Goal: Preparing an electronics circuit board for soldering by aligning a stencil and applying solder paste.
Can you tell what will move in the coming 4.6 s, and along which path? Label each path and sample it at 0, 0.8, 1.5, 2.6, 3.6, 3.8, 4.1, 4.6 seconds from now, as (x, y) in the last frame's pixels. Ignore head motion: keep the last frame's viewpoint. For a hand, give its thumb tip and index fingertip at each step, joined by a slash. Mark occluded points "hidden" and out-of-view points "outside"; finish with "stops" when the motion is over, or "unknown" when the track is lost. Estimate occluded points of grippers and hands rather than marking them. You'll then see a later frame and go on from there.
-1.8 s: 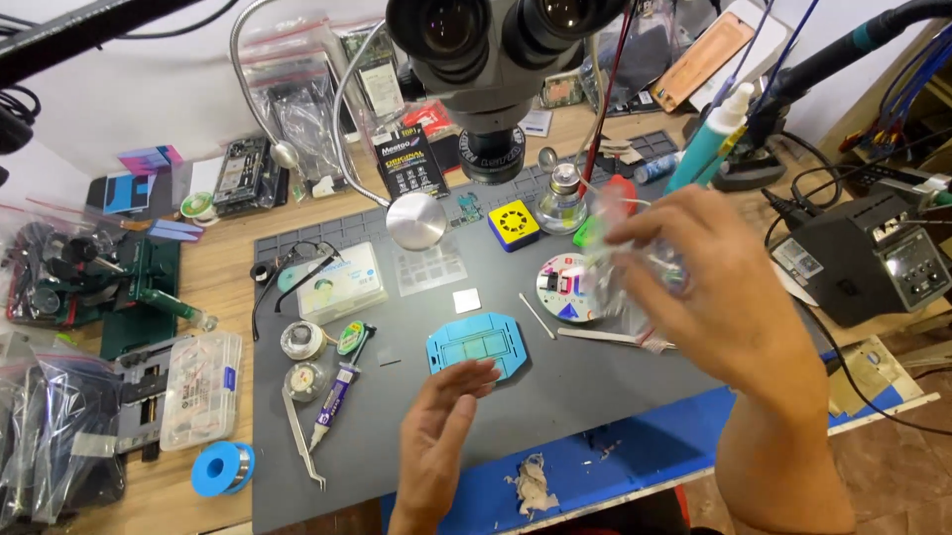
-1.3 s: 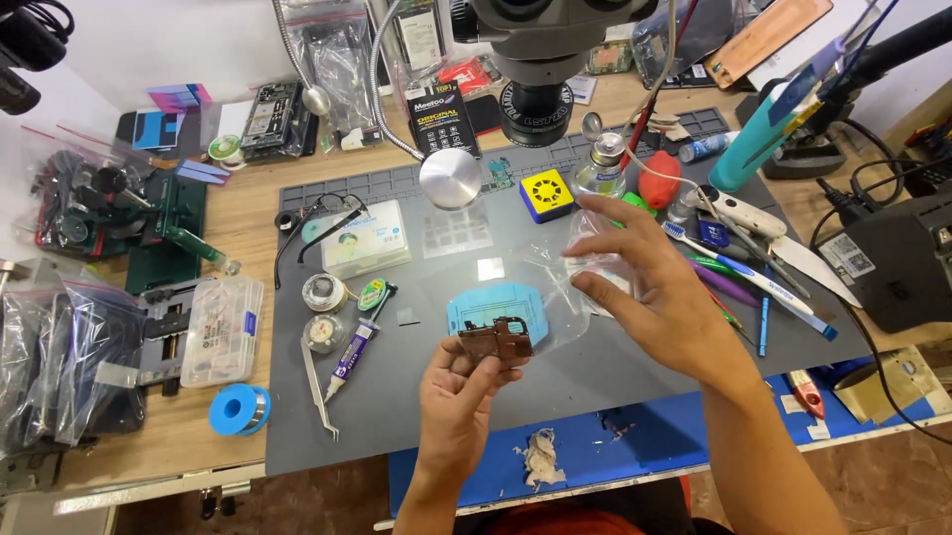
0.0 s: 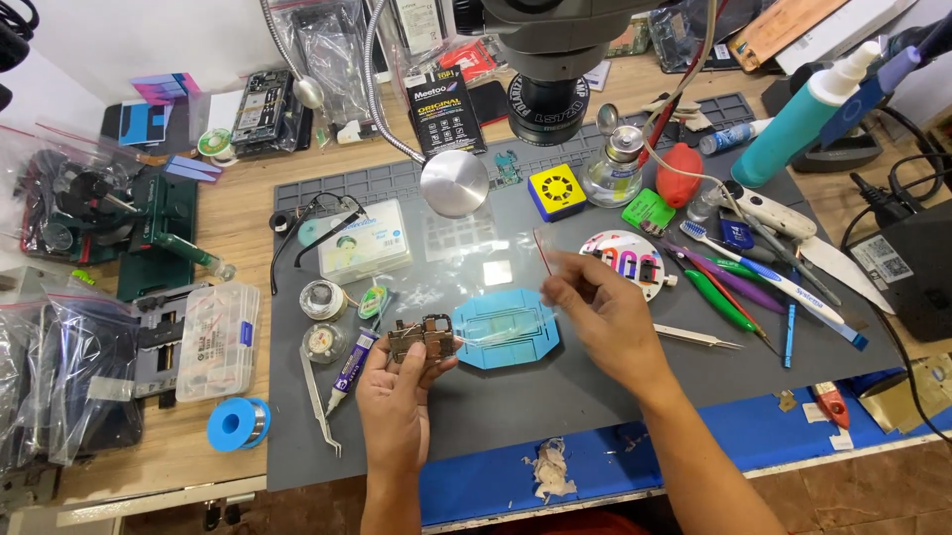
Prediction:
clear zip bag with circuit board: (469, 305) (483, 305) (479, 317) (444, 325) (460, 323) stops
left hand: (417, 344)/(416, 326) (415, 344)/(411, 325) (428, 338)/(432, 323) (382, 331)/(387, 324) (404, 325)/(421, 325) (416, 328)/(424, 316) (434, 334)/(428, 317) (437, 335)/(424, 320)
right hand: (549, 286)/(543, 253) (593, 275)/(582, 262) (532, 333)/(507, 328) (525, 336)/(525, 354) (496, 378)/(469, 335) (500, 356)/(476, 336) (499, 359)/(489, 351) (492, 360)/(475, 344)

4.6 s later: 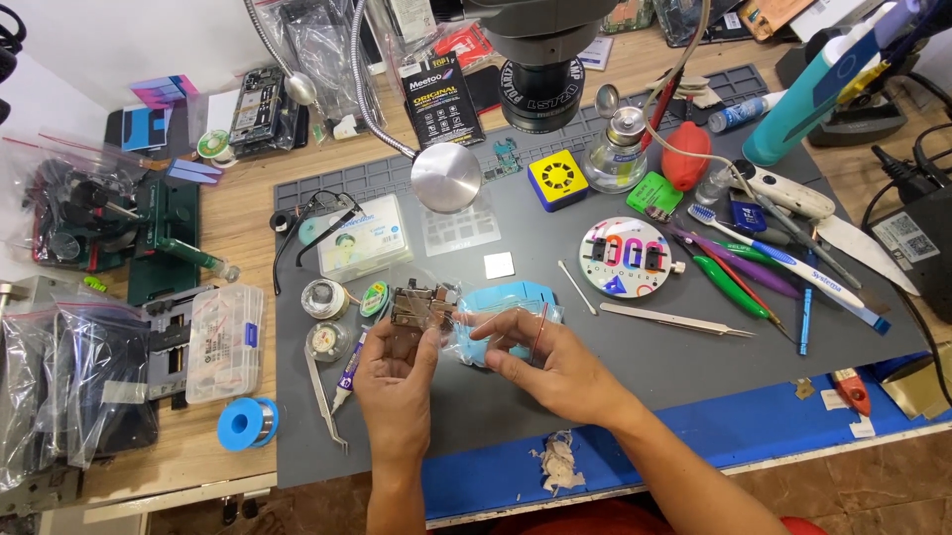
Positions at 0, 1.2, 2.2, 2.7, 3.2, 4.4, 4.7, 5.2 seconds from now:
clear zip bag with circuit board: (458, 317) (451, 321) (371, 330) (464, 317) (496, 315) (536, 379) (548, 375) (732, 57)
left hand: (434, 332)/(421, 317) (416, 328)/(406, 318) (341, 358)/(325, 338) (424, 368)/(402, 327) (432, 376)/(468, 364) (495, 370)/(499, 322) (540, 380)/(514, 339) (441, 345)/(432, 322)
right hand: (490, 356)/(473, 340) (484, 369)/(456, 346) (541, 299)/(522, 286) (538, 294)/(544, 246) (546, 321)/(570, 258) (609, 370)/(570, 380) (585, 375)/(571, 343) (763, 55)/(774, 34)

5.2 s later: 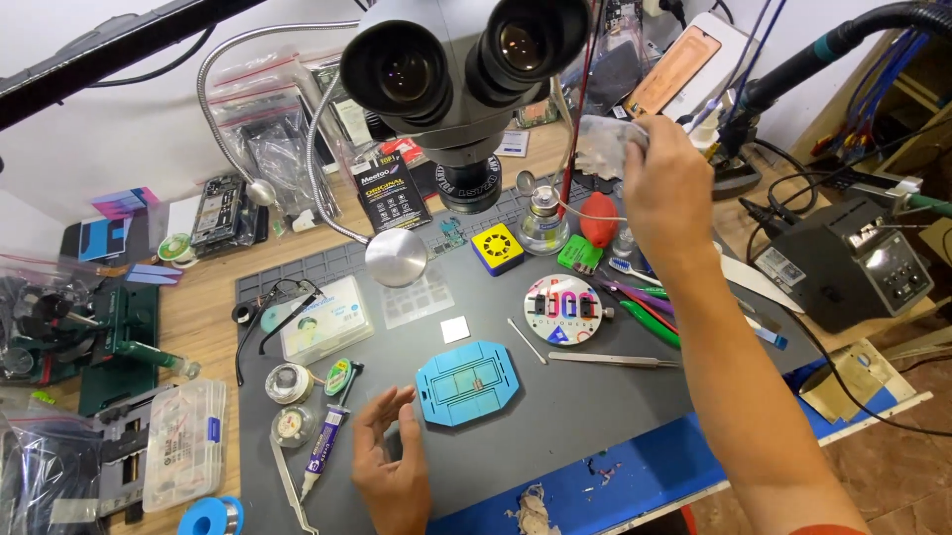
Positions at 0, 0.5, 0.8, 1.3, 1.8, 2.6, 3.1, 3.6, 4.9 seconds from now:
clear zip bag with circuit board: (607, 149) (558, 158) (551, 164) stops
tiny square chip: (478, 385) (478, 385) (478, 385) (476, 385) (476, 386) (461, 380) stops
left hand: (405, 411)/(395, 390) (412, 408)/(407, 386) (418, 411)/(415, 390) (440, 404)/(428, 367) (440, 402)/(433, 372) (441, 403)/(437, 376) (439, 404)/(440, 382) (439, 405)/(440, 383) (450, 409)/(430, 371)
right hand: (631, 145)/(635, 130) (580, 142)/(597, 149) (601, 145)/(590, 142) (487, 391)/(482, 376) (482, 390)/(482, 379) (466, 380)/(464, 374) (466, 380)/(463, 373) (471, 376)/(466, 369) (495, 346)/(487, 325)

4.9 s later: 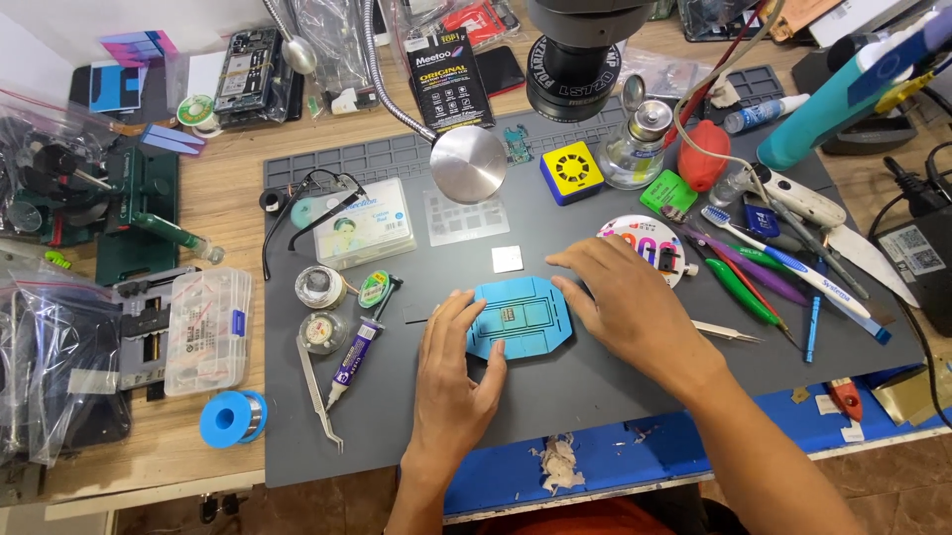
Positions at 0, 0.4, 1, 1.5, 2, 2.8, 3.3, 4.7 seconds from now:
metal reballing stencil: (467, 217) (467, 217) (463, 216) (464, 205) (509, 198) (551, 323) (617, 308) (620, 376)
left hand: (497, 346)/(482, 302) (486, 346)/(475, 309) (486, 345)/(473, 307) (482, 346)/(471, 307) (477, 346)/(472, 315) (485, 349)/(486, 326) (492, 375)/(488, 349) (611, 414)/(595, 358)
right hand: (558, 286)/(551, 261) (498, 228)/(507, 194) (492, 232)/(495, 191) (495, 194)/(496, 174) (545, 196)/(515, 160) (596, 322)/(575, 294) (635, 344)/(637, 326) (786, 336)/(777, 315)

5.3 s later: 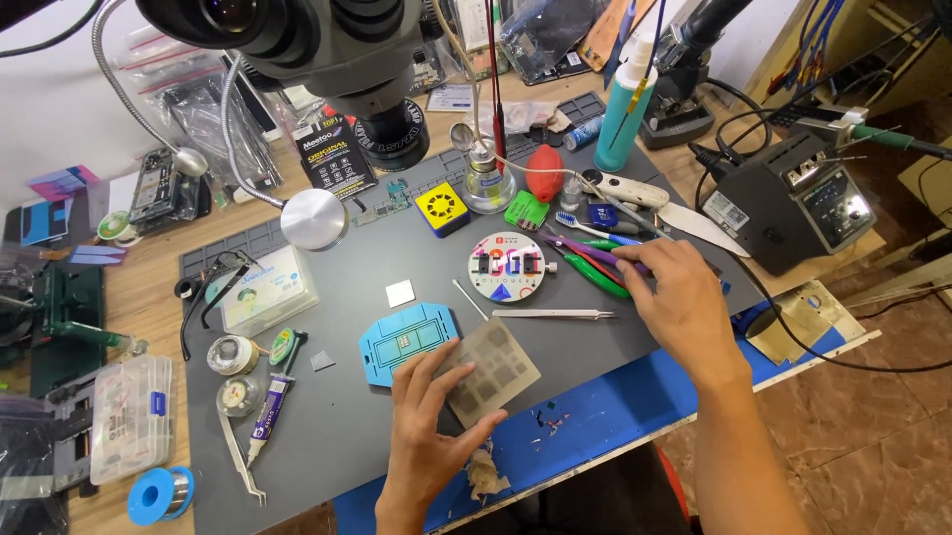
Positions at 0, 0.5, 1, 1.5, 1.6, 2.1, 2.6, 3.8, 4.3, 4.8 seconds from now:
metal reballing stencil: (485, 372) (489, 374) (490, 372) (494, 377) (494, 376) (485, 372) (484, 373) (502, 390) stops
blue metal scalpel: (659, 293) (659, 293) (659, 293) (659, 293) (659, 293) (659, 293) (703, 248) (574, 368) (564, 370) (562, 371)
blue and white toothbrush: (602, 233) (602, 233) (602, 233) (602, 233) (602, 233) (602, 233) (639, 228) (621, 215) stops
left hand: (503, 414)/(471, 362) (502, 413)/(475, 363) (503, 413)/(475, 363) (504, 419)/(482, 368) (504, 418)/(480, 368) (496, 411)/(466, 362) (498, 413)/(468, 365) (513, 427)/(491, 389) stops
right hand: (621, 269)/(616, 257) (641, 251)/(637, 242) (633, 249)/(625, 246) (690, 237)/(684, 226) (711, 235)/(702, 224) (681, 264)/(682, 273) (693, 244)/(705, 253) (525, 366)/(518, 353) (518, 370)/(510, 359) (512, 377)/(504, 369)

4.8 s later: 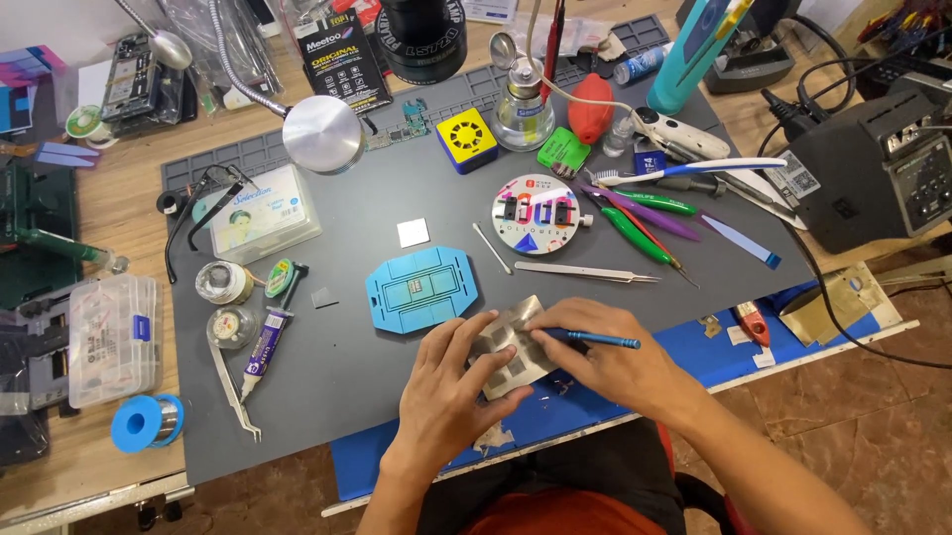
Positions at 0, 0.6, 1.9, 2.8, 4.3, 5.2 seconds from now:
blue metal scalpel: (592, 337) (593, 314) (579, 315) (570, 301) (573, 281) (566, 266)
right hand: (537, 339)/(527, 329) (540, 320)/(533, 315) (537, 319)/(530, 314) (533, 308)/(527, 305) (535, 297)/(580, 325) (529, 292)/(550, 315)

